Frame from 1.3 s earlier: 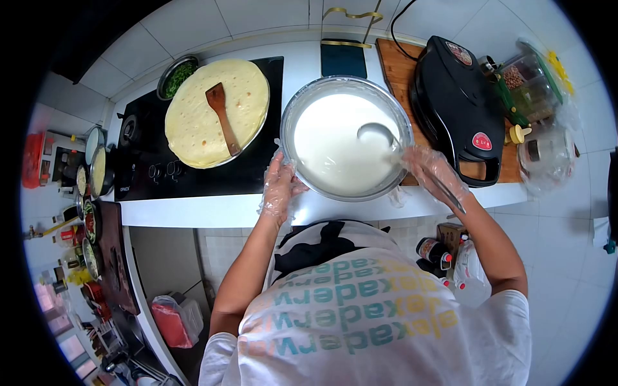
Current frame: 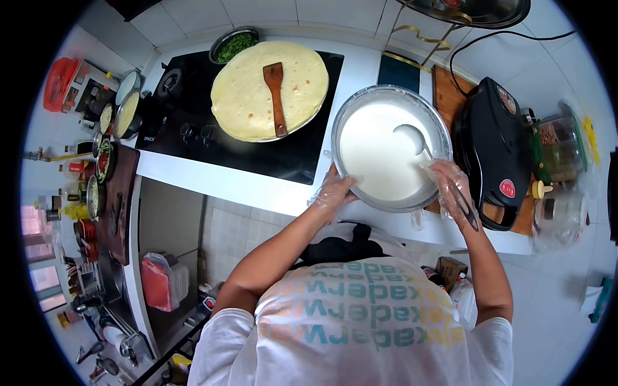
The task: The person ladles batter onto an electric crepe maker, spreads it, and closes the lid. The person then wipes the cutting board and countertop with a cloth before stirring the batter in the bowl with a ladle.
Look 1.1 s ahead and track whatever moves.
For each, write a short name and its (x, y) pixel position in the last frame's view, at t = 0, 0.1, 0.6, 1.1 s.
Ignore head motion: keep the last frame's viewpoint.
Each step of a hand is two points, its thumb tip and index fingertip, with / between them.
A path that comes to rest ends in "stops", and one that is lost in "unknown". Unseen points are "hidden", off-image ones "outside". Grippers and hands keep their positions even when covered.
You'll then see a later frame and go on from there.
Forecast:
metal ladle: (431, 159) (429, 160) (432, 183) (436, 145)
right hand: (439, 174)/(434, 169) (439, 174)/(434, 170) (442, 199)/(437, 192) (441, 158)/(437, 150)

